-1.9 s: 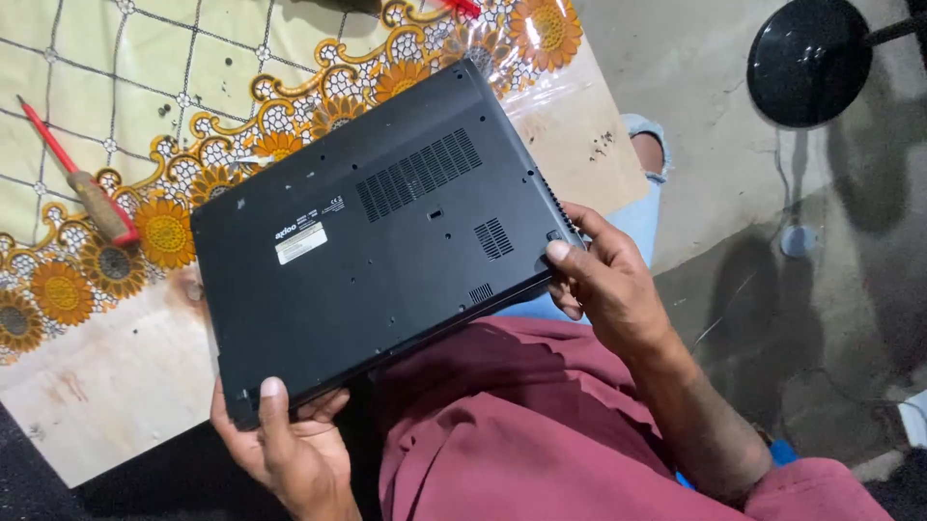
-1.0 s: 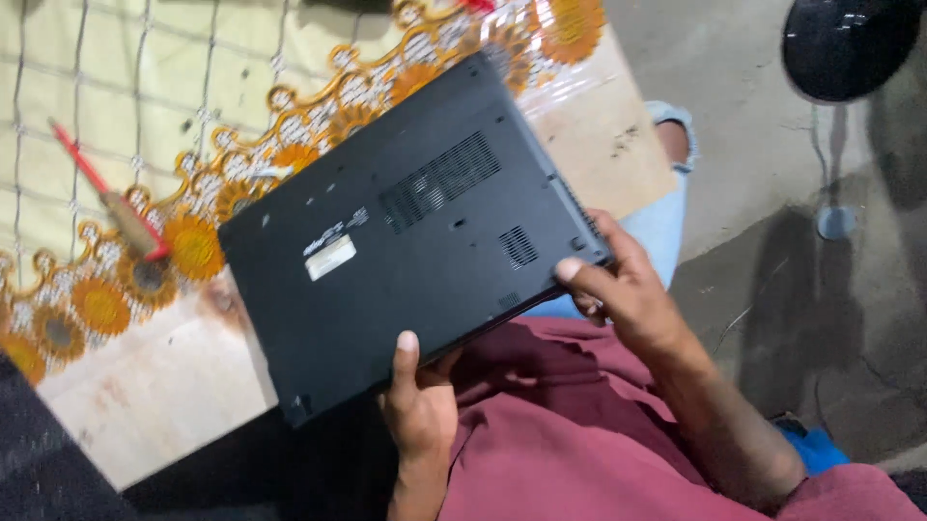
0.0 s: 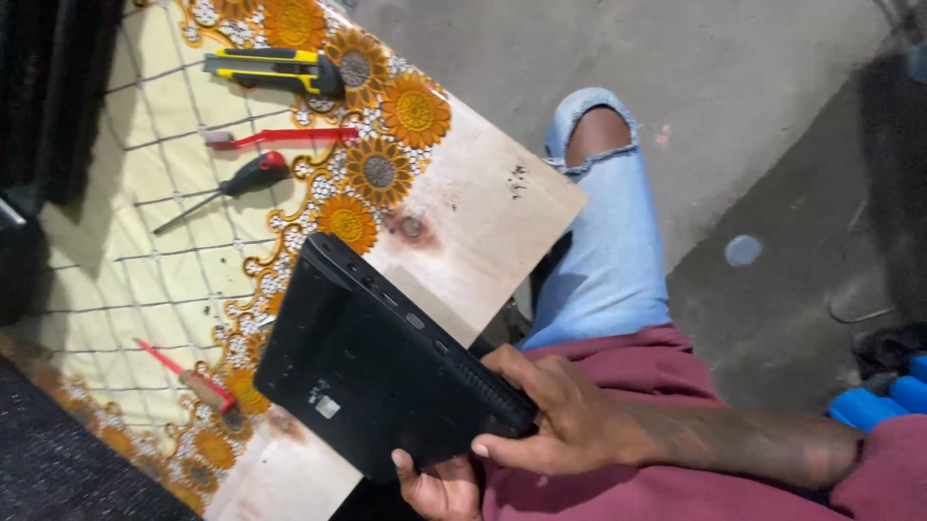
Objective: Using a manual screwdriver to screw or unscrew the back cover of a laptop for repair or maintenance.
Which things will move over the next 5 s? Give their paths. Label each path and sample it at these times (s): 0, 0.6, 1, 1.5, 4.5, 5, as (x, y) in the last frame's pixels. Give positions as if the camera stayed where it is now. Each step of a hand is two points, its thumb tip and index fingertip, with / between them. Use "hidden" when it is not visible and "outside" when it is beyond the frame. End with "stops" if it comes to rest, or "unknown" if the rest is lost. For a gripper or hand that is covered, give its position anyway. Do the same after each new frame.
black laptop: (384, 369) (405, 455) (431, 458) (445, 481) outside outside
left hand: (398, 456)/(404, 416) (549, 260)/(558, 223) (514, 403)/(520, 380) outside/(460, 520) outside outside
right hand: (487, 448)/(477, 381) (488, 501)/(475, 458) (514, 485)/(483, 443) (490, 442)/(461, 433) unknown

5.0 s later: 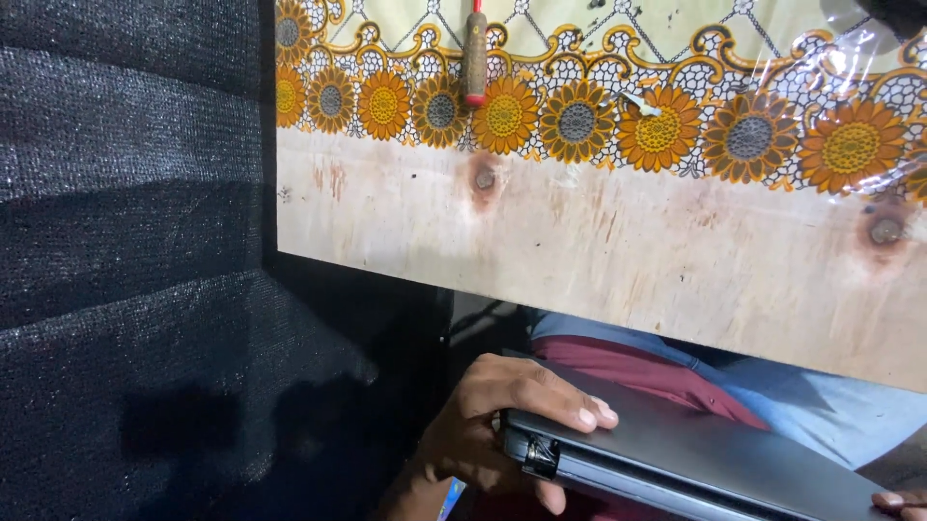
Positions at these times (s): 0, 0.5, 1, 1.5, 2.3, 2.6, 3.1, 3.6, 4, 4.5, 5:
black laptop: (702, 467) (739, 403) (739, 353) (752, 361) (752, 383) (741, 386) (730, 386) (713, 377) stops
left hand: (559, 516)/(583, 429) (536, 390)/(556, 335) (542, 267)/(547, 219) (558, 289)/(557, 225) (564, 311)/(566, 240) (567, 311)/(566, 242) (581, 330)/(559, 247) (533, 319)/(515, 259) (537, 309)/(525, 252) (530, 299)/(523, 250) (530, 300)/(521, 251)

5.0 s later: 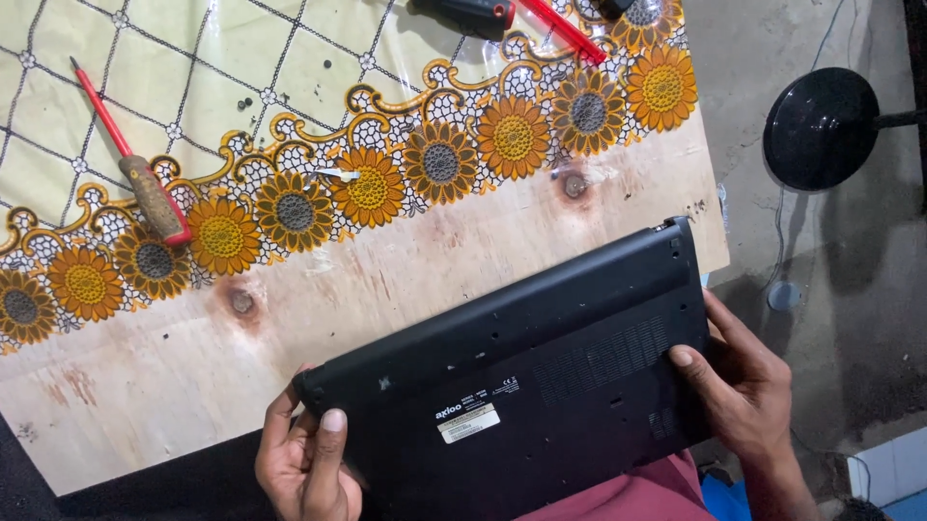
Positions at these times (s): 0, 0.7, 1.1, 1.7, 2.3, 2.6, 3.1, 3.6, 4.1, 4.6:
black laptop: (514, 391) (504, 385) (520, 367) (503, 324) (492, 272) (492, 277) (488, 270) (490, 268) (467, 268) (467, 268)
left hand: (338, 422)/(309, 376) (350, 446)/(345, 412) (391, 478)/(382, 424) (368, 425)/(354, 384) (363, 365)/(322, 338) (358, 357)/(318, 335) (357, 350)/(314, 335) (355, 348)/(312, 332) (335, 354)/(306, 327) (244, 153)/(251, 136)
right hand: (681, 358)/(701, 286) (662, 358)/(676, 300) (666, 342)/(673, 289) (666, 311)/(679, 255) (609, 267)/(655, 196) (594, 272)/(643, 207) (591, 265)/(654, 204) (593, 264)/(657, 211) (596, 270)/(651, 214) (606, 271)/(643, 213)

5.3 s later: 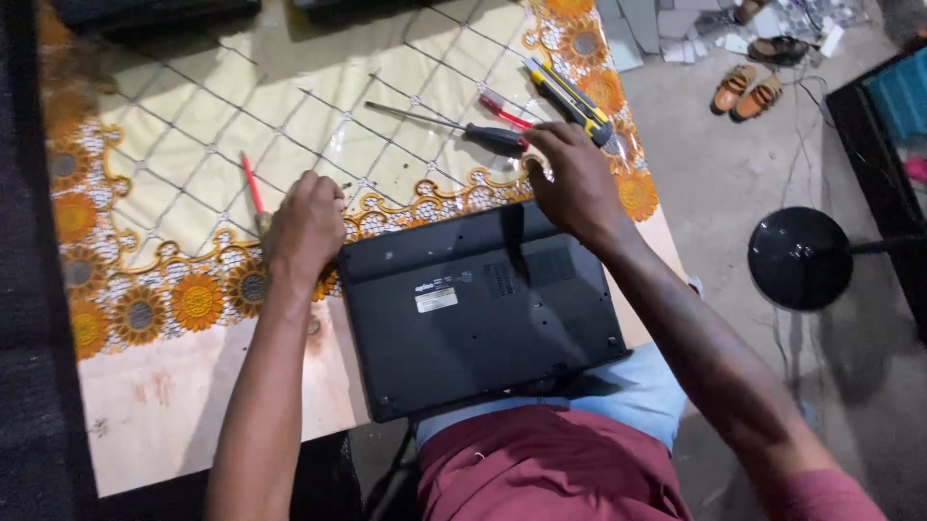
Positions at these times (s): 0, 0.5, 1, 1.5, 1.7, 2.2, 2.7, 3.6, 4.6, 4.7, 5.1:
red screwdriver with tan grip: (261, 214) (261, 214) (261, 214) (346, 231) (586, 343) (634, 411) (617, 409) (619, 403) (632, 342) (638, 336) (636, 288)
tiny black screw: hidden hidden hidden hidden hidden (533, 444) (524, 440) (529, 438) (527, 345) (531, 337) (526, 299)
left hand: (334, 205)/(337, 203) (341, 371)/(333, 363) (310, 405)/(308, 394) (326, 420)/(324, 401) (444, 411)/(443, 402) (526, 450)/(533, 441) (519, 447)/(526, 438) (524, 458)/(524, 440) (526, 357)/(525, 340) (526, 350)/(526, 333) (518, 330)/(511, 294)
right hand: (529, 163)/(521, 134) (530, 156)/(522, 129) (333, 271)/(256, 251) (342, 269)/(307, 221) (649, 350)/(655, 265) (691, 416)/(732, 364) (667, 423)/(711, 375) (676, 424)/(716, 376) (656, 360)/(731, 317) (663, 354)/(734, 312) (669, 305)/(727, 267)

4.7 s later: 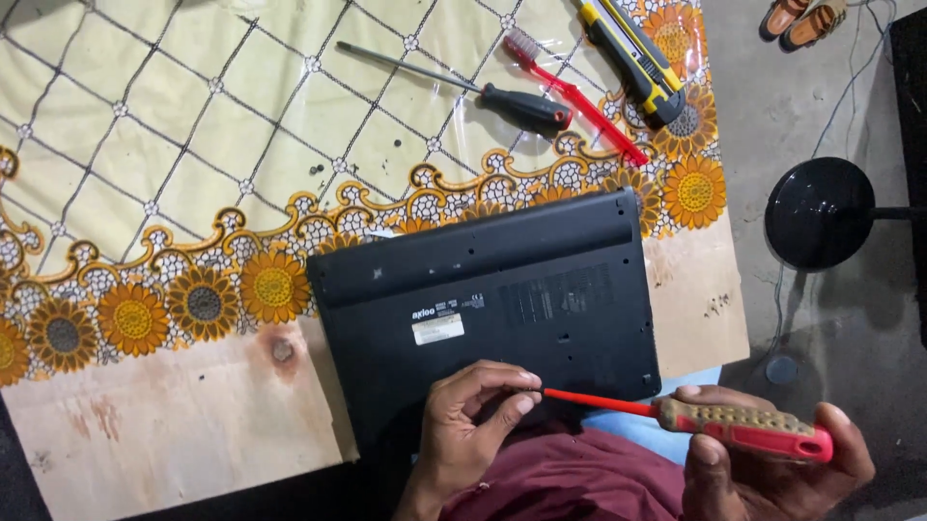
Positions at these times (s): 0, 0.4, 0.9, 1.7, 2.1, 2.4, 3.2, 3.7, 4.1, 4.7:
red screwdriver with tan grip: (678, 415) (680, 351) (651, 311) (590, 306) (567, 303) (525, 269) (531, 283) (523, 287) (517, 293) (530, 275)
tiny black screw: (539, 391) (531, 333) (520, 278) (508, 264) hidden hidden hidden hidden hidden hidden
left hand: (532, 405)/(534, 387) (522, 377)/(514, 331) (485, 290)/(459, 249) (486, 285)/(460, 248) (486, 283)/(462, 248) (485, 281)/(461, 243) (484, 281)/(460, 245) (482, 290)/(456, 250) (483, 290)/(459, 249) (485, 291)/(465, 248)
right hand: (702, 432)/(809, 406) (715, 370)/(808, 345) (677, 335)/(716, 292) (693, 320)/(617, 311) (651, 334)/(592, 308) (542, 325)/(573, 296) (550, 315)/(606, 326) (535, 327)/(570, 303) (508, 309)/(550, 316) (553, 316)/(566, 287)

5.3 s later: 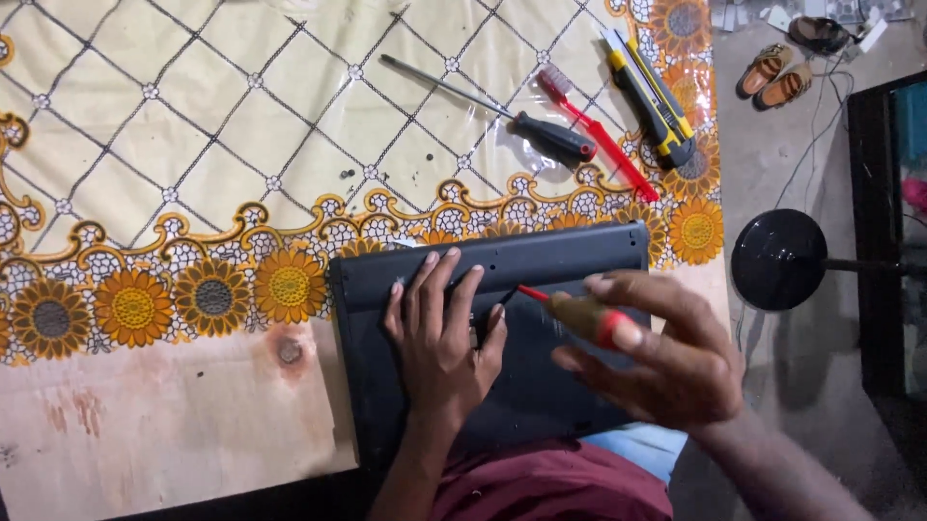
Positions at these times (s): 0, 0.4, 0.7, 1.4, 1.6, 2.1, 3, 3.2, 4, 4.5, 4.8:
red screwdriver with tan grip: (568, 310) (599, 303) (588, 294) (576, 266) (580, 276) (573, 275) (582, 290) (580, 289) (576, 328) (578, 336) (578, 341)
left hand: (497, 313)/(479, 269) (495, 311)/(479, 270) (498, 308)/(479, 269) (498, 306)/(480, 266) (499, 306)/(481, 267) (501, 303)/(483, 265) (501, 298)/(481, 264) (499, 302)/(481, 266) (506, 314)/(493, 273) (513, 313)/(504, 267) (515, 313)/(505, 268)
right hand: (565, 364)/(621, 331) (632, 378)/(710, 337) (617, 362)/(675, 320) (618, 326)/(641, 296) (624, 340)/(656, 318) (613, 333)/(638, 314) (650, 370)/(654, 354) (643, 373)/(647, 357) (598, 445)/(604, 395) (617, 425)/(620, 395) (576, 368)/(612, 378)

